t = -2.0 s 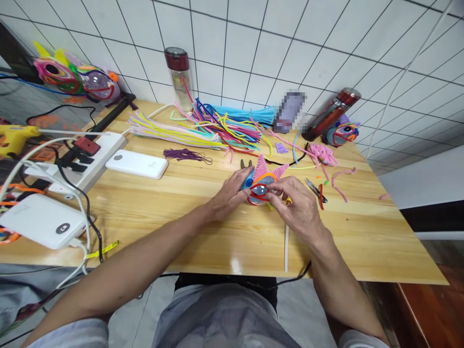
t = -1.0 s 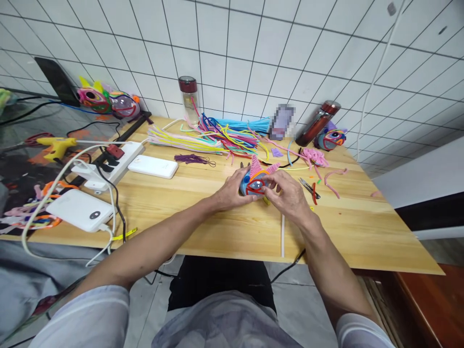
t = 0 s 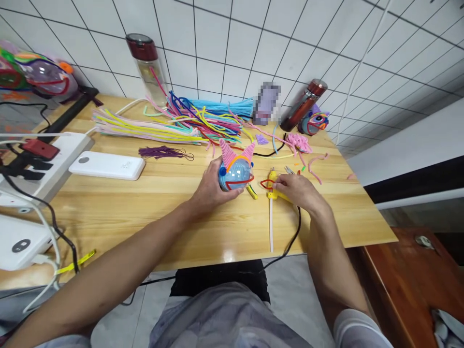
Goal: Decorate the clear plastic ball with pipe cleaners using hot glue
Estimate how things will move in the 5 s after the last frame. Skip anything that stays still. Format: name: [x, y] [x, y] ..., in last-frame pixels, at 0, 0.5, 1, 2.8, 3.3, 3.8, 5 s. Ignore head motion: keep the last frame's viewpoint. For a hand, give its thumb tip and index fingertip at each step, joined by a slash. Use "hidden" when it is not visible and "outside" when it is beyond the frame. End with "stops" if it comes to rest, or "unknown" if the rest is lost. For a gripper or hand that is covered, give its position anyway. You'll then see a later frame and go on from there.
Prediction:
red pipe cleaner loop: [267, 185] [258, 182] [257, 184] [256, 183] [257, 181] [260, 184] [255, 191]
yellow hot glue gun: [273, 186] [273, 187] [285, 183] hidden [267, 167] [265, 171] [305, 209]
left hand: [240, 190]/[227, 159] [243, 192]/[231, 159] [244, 193]/[234, 158] [243, 193]/[233, 161] [243, 191]/[228, 161] [244, 192]/[232, 161] [261, 195]/[256, 200]
right hand: [274, 183]/[274, 189] [286, 197]/[283, 185] [291, 195]/[291, 181] unknown

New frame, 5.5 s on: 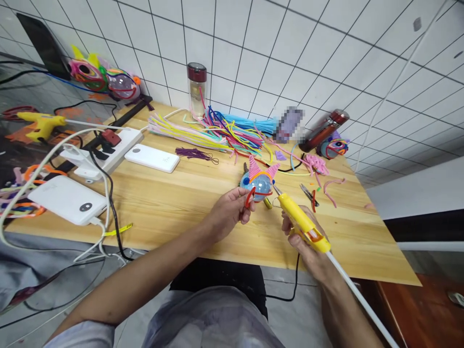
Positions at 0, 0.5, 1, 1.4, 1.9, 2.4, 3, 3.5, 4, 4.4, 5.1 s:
red pipe cleaner loop: [249, 198] [248, 199] [249, 200] [248, 201] [248, 200] [248, 200] [248, 200] [248, 200] [248, 200] [248, 200] [239, 192]
yellow hot glue gun: [302, 221] [294, 219] [293, 221] [292, 218] [290, 217] [291, 217] [291, 217] [290, 216] [293, 217] [291, 217] [299, 212]
left hand: [259, 196]/[250, 198] [258, 199]/[250, 203] [258, 202]/[249, 205] [257, 204]/[248, 205] [256, 203]/[248, 205] [256, 201]/[247, 204] [256, 202]/[247, 204] [255, 207]/[247, 205] [255, 206]/[247, 205] [256, 206]/[248, 204] [248, 189]/[241, 194]
right hand: [289, 233]/[284, 223] [287, 233]/[282, 233] [282, 233]/[282, 232] [280, 230]/[278, 229] [279, 226]/[281, 230] [278, 226]/[282, 230] [278, 227]/[282, 232] [276, 225]/[281, 231] [281, 228]/[281, 228] [278, 227]/[279, 226] [291, 224]/[282, 217]

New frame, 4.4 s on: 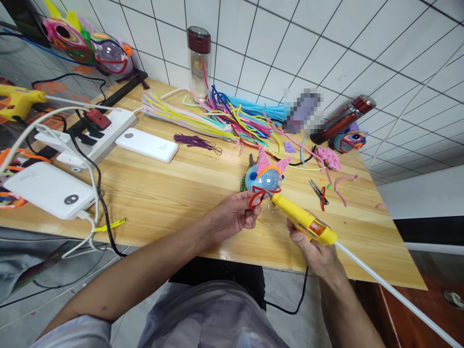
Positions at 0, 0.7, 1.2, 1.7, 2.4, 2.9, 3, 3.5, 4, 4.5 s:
red pipe cleaner loop: [256, 199] [246, 190] [249, 187] [243, 190] [240, 188] stops
yellow hot glue gun: [303, 218] [314, 216] [313, 216] [309, 216] [293, 208] [290, 207] stops
left hand: [265, 206]/[255, 203] [257, 187]/[247, 191] [249, 189]/[239, 185] [249, 187]/[241, 184] [247, 181]/[240, 181] stops
right hand: [288, 230]/[287, 227] [305, 229]/[293, 219] [312, 231]/[291, 223] [307, 232]/[289, 225] [293, 221]/[279, 222] [289, 221]/[277, 223] [289, 221]/[277, 223] [286, 221]/[277, 225] [286, 221]/[279, 227] [285, 222]/[280, 228]

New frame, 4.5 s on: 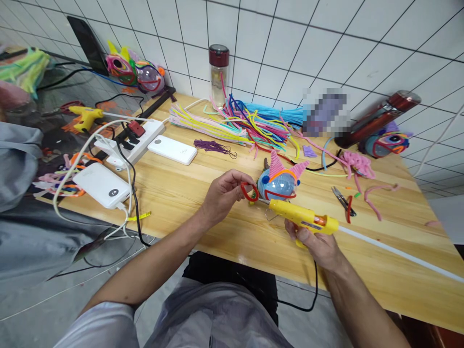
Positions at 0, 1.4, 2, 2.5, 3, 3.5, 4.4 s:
red pipe cleaner loop: [249, 191] [250, 190] [255, 188] [263, 194] [266, 196] [273, 195] [287, 190]
yellow hot glue gun: [302, 216] [343, 201] [320, 200] [323, 208] stops
left hand: [258, 186]/[251, 185] [255, 185]/[249, 184] [257, 191]/[248, 191] [264, 198]/[253, 201] [265, 200]/[258, 202] [270, 202]/[261, 204] [277, 205]/[258, 170]
right hand: [297, 229]/[292, 236] [324, 214]/[325, 205] [321, 206]/[330, 196] [267, 200]/[266, 187] [268, 200]/[267, 189] [281, 200]/[280, 191] [299, 185]/[299, 190]

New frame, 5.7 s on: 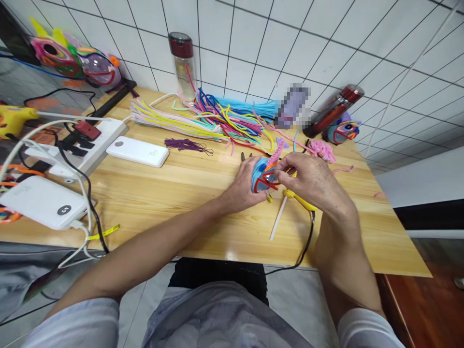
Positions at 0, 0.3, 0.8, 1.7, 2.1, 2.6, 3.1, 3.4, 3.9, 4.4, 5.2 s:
left hand: [267, 192]/[263, 157] [263, 186]/[264, 157] [259, 173]/[264, 157] stops
right hand: [281, 173]/[278, 176] [280, 173]/[277, 177] [279, 173]/[278, 177] [278, 172]/[276, 176] [275, 171]/[274, 173] [286, 190]/[283, 179] [276, 197]/[276, 177] [275, 197]/[276, 176] stops

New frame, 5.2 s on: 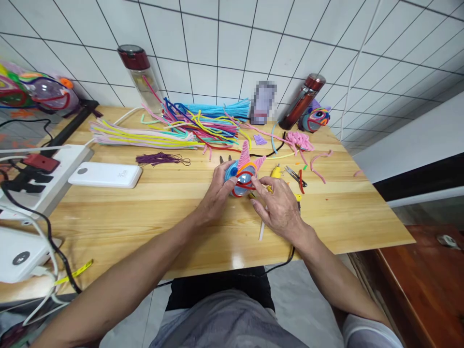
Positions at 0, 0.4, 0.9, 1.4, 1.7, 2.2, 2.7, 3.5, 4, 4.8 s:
left hand: [235, 177]/[236, 162] [235, 177]/[234, 162] [235, 177]/[234, 162] [236, 180]/[235, 163] [237, 181]/[235, 163] [236, 180]/[234, 163] [236, 179]/[234, 163] [236, 179]/[234, 162] [246, 187]/[235, 162] [246, 186]/[233, 163]
right hand: [253, 198]/[249, 175] [280, 187]/[282, 170] [264, 176]/[271, 161] [252, 173]/[267, 147] [250, 170]/[265, 146] [258, 172]/[269, 147] [258, 170]/[265, 150] [251, 175]/[262, 151] [250, 175]/[262, 152] [254, 186]/[257, 163]

